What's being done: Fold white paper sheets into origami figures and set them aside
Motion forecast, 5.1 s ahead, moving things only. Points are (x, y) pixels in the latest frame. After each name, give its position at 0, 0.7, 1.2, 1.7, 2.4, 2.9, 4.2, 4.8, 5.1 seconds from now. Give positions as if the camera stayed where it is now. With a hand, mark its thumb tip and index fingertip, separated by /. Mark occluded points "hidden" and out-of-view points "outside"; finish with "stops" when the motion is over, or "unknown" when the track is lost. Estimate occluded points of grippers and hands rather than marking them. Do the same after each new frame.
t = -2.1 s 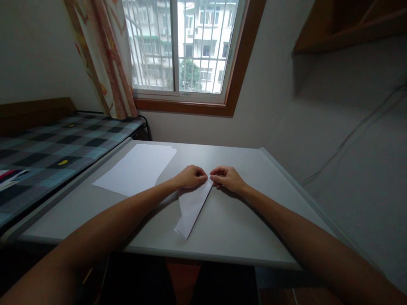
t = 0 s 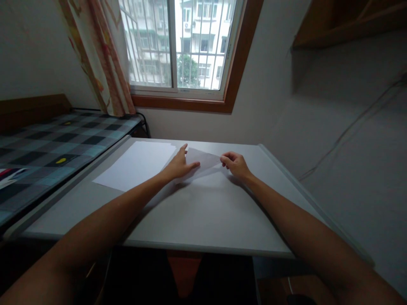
folded white origami paper: (200, 163) (198, 156) (202, 167) (203, 175) (207, 173) (208, 172) (208, 181) stops
left hand: (198, 164)/(190, 147) (188, 151)/(183, 143) (200, 169)/(197, 167) (194, 180)/(196, 169) (207, 178)/(206, 170) (208, 181)/(209, 168) (201, 183)/(208, 181) (199, 185)/(214, 181) (200, 186)/(214, 181)
right hand: (221, 158)/(221, 161) (220, 162)/(220, 165) (203, 185)/(205, 185) (218, 169)/(218, 158) (211, 174)/(212, 173) (217, 165)/(217, 168) (219, 180)/(217, 180) (219, 181)/(215, 183) (222, 181)/(215, 184)

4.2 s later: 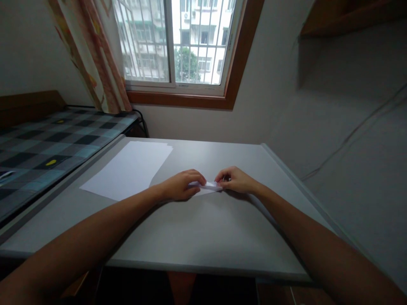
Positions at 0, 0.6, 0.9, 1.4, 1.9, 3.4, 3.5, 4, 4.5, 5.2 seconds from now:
folded white origami paper: (206, 187) (208, 189) (207, 189) (207, 188) (207, 189) (206, 182) (205, 182) stops
left hand: (198, 190)/(206, 187) (196, 192)/(212, 188) (197, 193)/(213, 187) (198, 192)/(213, 186) (199, 191)/(213, 184) (205, 183)/(211, 176) (205, 180)/(210, 175) (202, 172)/(206, 170) (204, 172)/(204, 174) (203, 174)/(202, 176)
right hand: (218, 186)/(216, 185) (219, 187)/(213, 189) (222, 187)/(214, 190) (230, 192)/(218, 195) (234, 194)/(219, 195) (213, 186)/(218, 187) (212, 184)/(217, 186) (211, 172)/(209, 170) (208, 175)/(206, 175) (209, 175)/(211, 182)

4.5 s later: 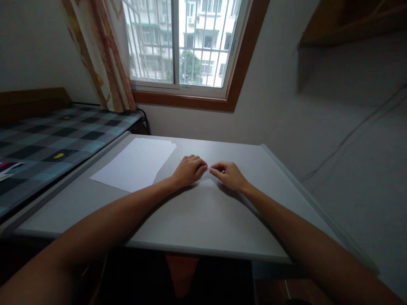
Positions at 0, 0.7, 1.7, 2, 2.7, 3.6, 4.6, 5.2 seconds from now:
folded white origami paper: (205, 174) (205, 175) (207, 171) (204, 170) (202, 170) (202, 170) (206, 168) (205, 156)
left hand: (207, 167)/(206, 169) (206, 169)/(205, 172) (205, 182)/(210, 172) (202, 179)/(203, 167) (197, 176)/(196, 163) (189, 178)/(188, 173) (200, 164)/(200, 157) (208, 163)/(197, 145)
right hand: (210, 170)/(209, 171) (211, 171)/(213, 177) (225, 174)/(218, 174) (224, 174)/(218, 172) (225, 175)/(219, 173) (223, 177)/(222, 178) (217, 169)/(213, 162) (216, 165)/(212, 160)

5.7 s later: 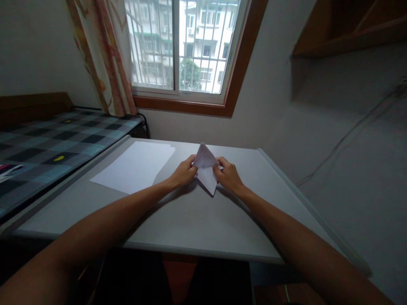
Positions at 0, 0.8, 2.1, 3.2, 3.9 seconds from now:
left hand: (195, 168)/(202, 160) (192, 166)/(200, 166) (203, 171)/(202, 171) (207, 177)/(205, 173) (206, 185)/(204, 180)
right hand: (215, 166)/(211, 164) (217, 169)/(211, 163) (211, 175)/(210, 174) (212, 168)/(211, 168) (219, 161)/(224, 168)

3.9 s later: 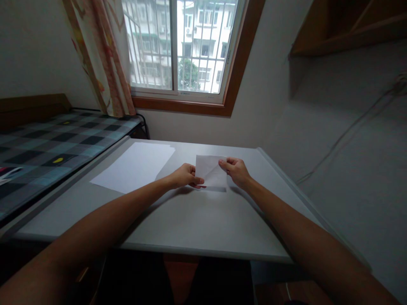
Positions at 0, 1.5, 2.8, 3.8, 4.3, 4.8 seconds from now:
folded white origami paper: (211, 172) (206, 179) (206, 161) stops
left hand: (206, 184)/(204, 180) (201, 163)/(201, 166) (203, 170)/(201, 168) (201, 170)/(199, 169) (199, 167)/(198, 167) (197, 165)/(194, 154)
right hand: (219, 161)/(224, 168) (214, 165)/(215, 167) (213, 165)/(216, 170) (215, 166)/(217, 163) (218, 164)/(217, 158) (220, 165)/(219, 159)

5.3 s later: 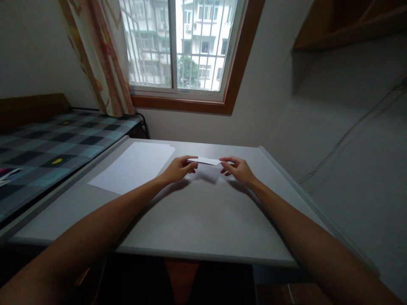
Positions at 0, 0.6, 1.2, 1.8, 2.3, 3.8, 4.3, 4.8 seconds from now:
folded white origami paper: (205, 163) (210, 160) (207, 162) (208, 169) (211, 176) (206, 177) stops
left hand: (197, 164)/(198, 159) (200, 166)/(198, 157) (197, 165)/(195, 164) (198, 166)/(195, 166) (201, 174)/(200, 171) (196, 175)/(194, 179) (195, 174)/(193, 175) (196, 172)/(194, 173)
right hand: (221, 164)/(219, 161) (224, 165)/(215, 162) (222, 163)/(222, 148) (220, 167)/(220, 165) (220, 170)/(220, 169) (218, 178)/(217, 181) (216, 174)/(215, 176) (214, 173)/(214, 173)

